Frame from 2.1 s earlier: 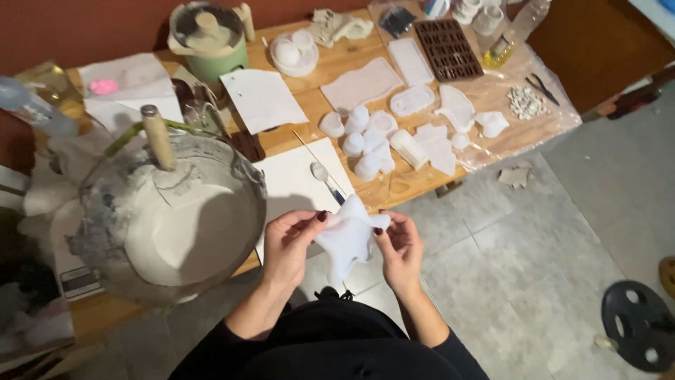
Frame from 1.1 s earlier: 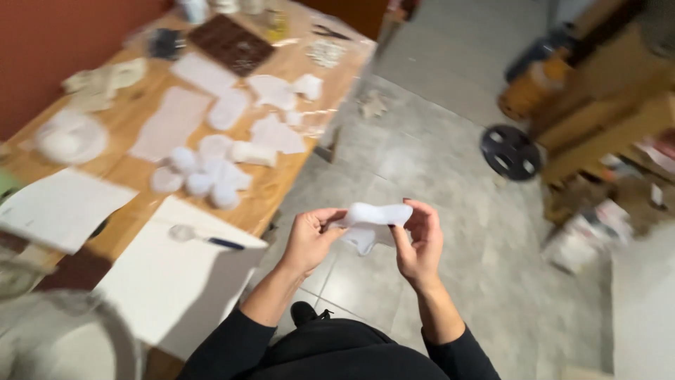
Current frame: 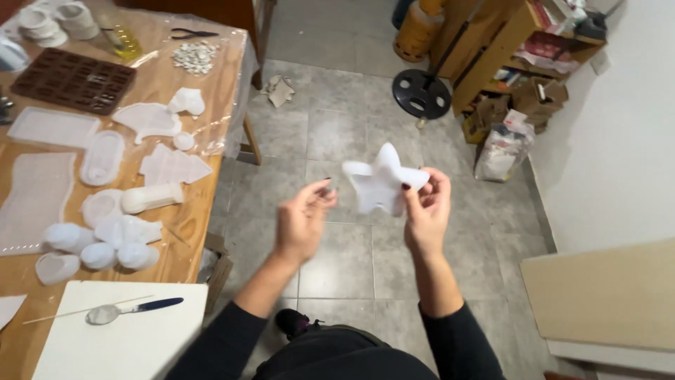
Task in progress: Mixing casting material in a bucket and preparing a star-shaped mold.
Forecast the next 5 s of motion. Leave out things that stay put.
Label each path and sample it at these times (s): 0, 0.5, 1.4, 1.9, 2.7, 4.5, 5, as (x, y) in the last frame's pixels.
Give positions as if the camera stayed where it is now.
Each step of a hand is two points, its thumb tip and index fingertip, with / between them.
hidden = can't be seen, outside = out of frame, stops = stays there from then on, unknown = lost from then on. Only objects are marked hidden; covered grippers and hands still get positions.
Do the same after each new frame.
star-shaped silicone mold: (382, 182) (353, 190) (325, 192) (315, 194) (278, 219) (135, 361) hidden
clear bottle of yellow oil: (118, 32) (118, 32) (118, 32) (118, 32) (118, 32) (118, 32) (95, 20)
left hand: (330, 196)/(328, 182) (319, 192)/(316, 198) (302, 208)/(295, 186) (290, 200)/(291, 191) (269, 221)/(254, 207) outside/(147, 373) unknown
right hand: (406, 187)/(421, 172) (380, 194)/(389, 179) (353, 191)/(358, 174) (342, 193)/(345, 181) (292, 208)/(298, 180) (180, 127)/(181, 115) (91, 28)/(108, 2)

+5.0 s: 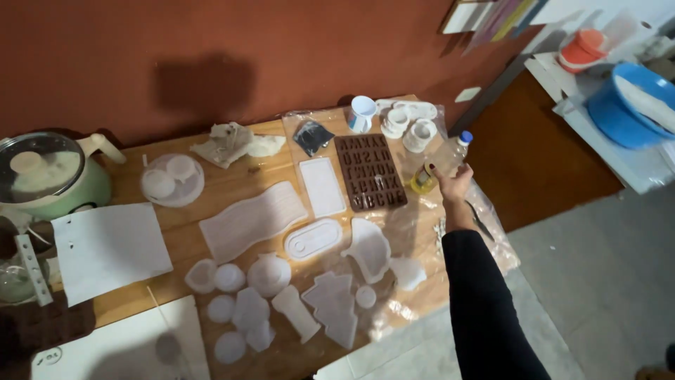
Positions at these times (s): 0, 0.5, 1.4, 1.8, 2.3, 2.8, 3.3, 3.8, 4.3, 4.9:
clear bottle of yellow oil: (442, 165) (451, 169) outside outside outside outside outside outside outside outside
blue bottle cap: (465, 137) (478, 147) outside (119, 334) (124, 339) stops
right hand: (433, 166)/(465, 162) (437, 176)/(465, 152) outside outside/(264, 357) outside/(198, 376) outside outside outside outside outside

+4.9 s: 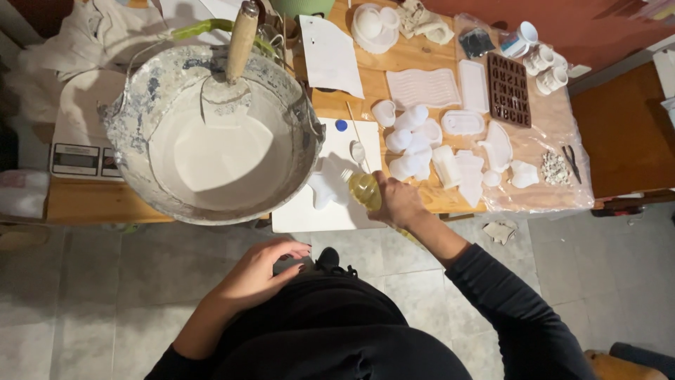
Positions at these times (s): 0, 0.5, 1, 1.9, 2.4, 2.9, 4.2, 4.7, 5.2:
star-shaped silicone mold: (330, 183) (330, 183) (330, 183) (319, 194) (373, 180) (412, 175) (422, 184) (434, 192) (433, 175)
clear bottle of yellow oil: (378, 201) (403, 199) (426, 52) (400, 53) stops
left hand: (299, 269)/(307, 251) (299, 259)/(307, 243) (312, 232)/(313, 212) (304, 207)/(301, 201) (369, 188)/(374, 169) (399, 169)/(418, 158) (402, 164)/(431, 168) (410, 167)/(436, 174) (417, 164)/(441, 168)
right hand: (371, 217)/(379, 178) (382, 206)/(410, 166) (414, 48)/(449, 30) (336, 202)/(341, 197) (387, 212)/(397, 202) (390, 232)/(407, 194) (393, 220)/(413, 225) (424, 233)/(442, 196) (401, 218)/(418, 189)

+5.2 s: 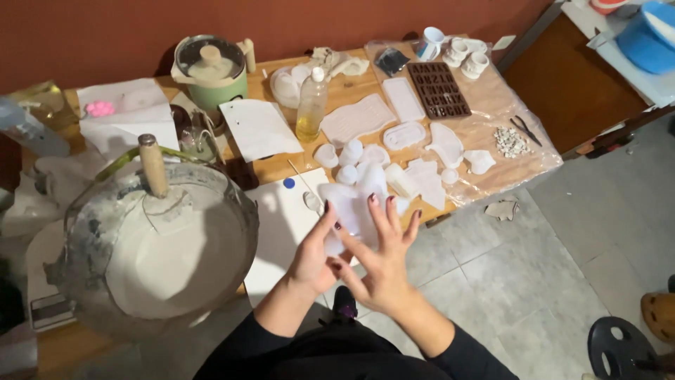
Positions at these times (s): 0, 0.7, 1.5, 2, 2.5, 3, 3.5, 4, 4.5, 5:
star-shaped silicone mold: (352, 211) (352, 204) (333, 222) (335, 222) (340, 222) (326, 216) (332, 224) (336, 214) (337, 226) (332, 206)
left hand: (330, 210)/(360, 200) (315, 211)/(351, 191) (297, 201)/(345, 183) (293, 206)/(338, 173) (305, 205)/(351, 185) (305, 208)/(325, 179) (294, 208)/(334, 177) (307, 199)/(343, 171) (310, 196)/(344, 184) (308, 229)/(322, 172)
right hand: (337, 262)/(339, 232) (339, 244)/(357, 236) (316, 271)/(318, 220) (336, 254)/(344, 209) (325, 263)/(323, 223) (321, 266)/(318, 258) (348, 259)/(356, 216) (338, 265)/(332, 234) (324, 272)/(330, 262) (322, 239)/(336, 234)

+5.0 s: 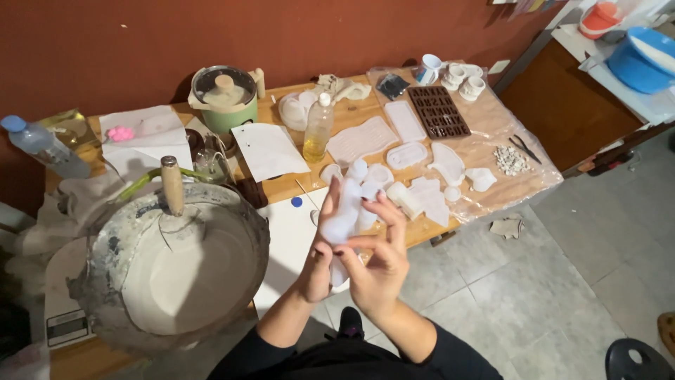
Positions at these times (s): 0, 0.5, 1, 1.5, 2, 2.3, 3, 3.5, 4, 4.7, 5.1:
star-shaped silicone mold: (343, 220) (332, 236) (340, 244) (333, 240) (326, 235) (327, 234) (336, 246) (329, 232) (337, 222) (339, 222) (331, 231)
left hand: (320, 240)/(333, 187) (275, 214)/(337, 176) (299, 221)/(351, 198) (305, 231)/(345, 202) (317, 233)/(332, 200) (312, 233)/(325, 198) (290, 220)/(342, 190) (318, 226)/(325, 186) (310, 227)/(335, 183) (312, 222)/(341, 188) (283, 215)/(344, 190)
right hand: (333, 251)/(346, 246) (333, 280)/(333, 237) (331, 281)/(330, 244) (328, 285)/(315, 243) (323, 292)/(321, 262) (323, 287)/(336, 278) (334, 280)/(334, 233) (324, 282)/(327, 276) (338, 270)/(342, 261) (330, 264)/(351, 258) (335, 268)/(336, 227)

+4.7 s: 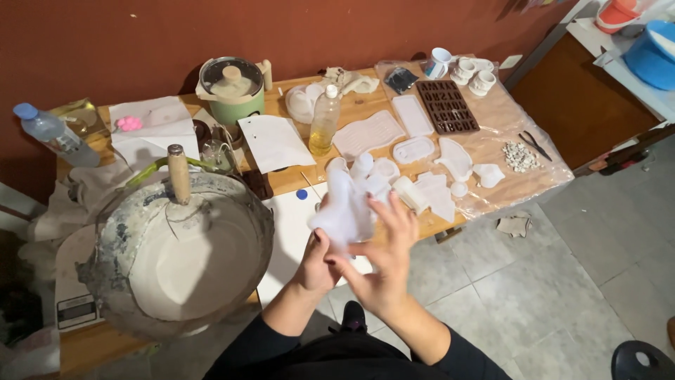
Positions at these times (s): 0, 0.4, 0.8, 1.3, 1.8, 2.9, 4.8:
star-shaped silicone mold: (342, 214) (333, 223) (339, 229) (333, 225) (345, 232) (344, 247) hidden
left hand: (314, 214)/(344, 180) (285, 205)/(348, 182) (294, 217)/(345, 177) (301, 223)/(326, 184) (297, 218)/(333, 180) (304, 200)/(347, 185) unknown
right hand: (332, 256)/(352, 250) (337, 260)/(338, 219) (331, 282)/(328, 245) (333, 276)/(330, 265) (331, 292)/(360, 279) (337, 290)/(343, 277) (354, 80)/(357, 81)

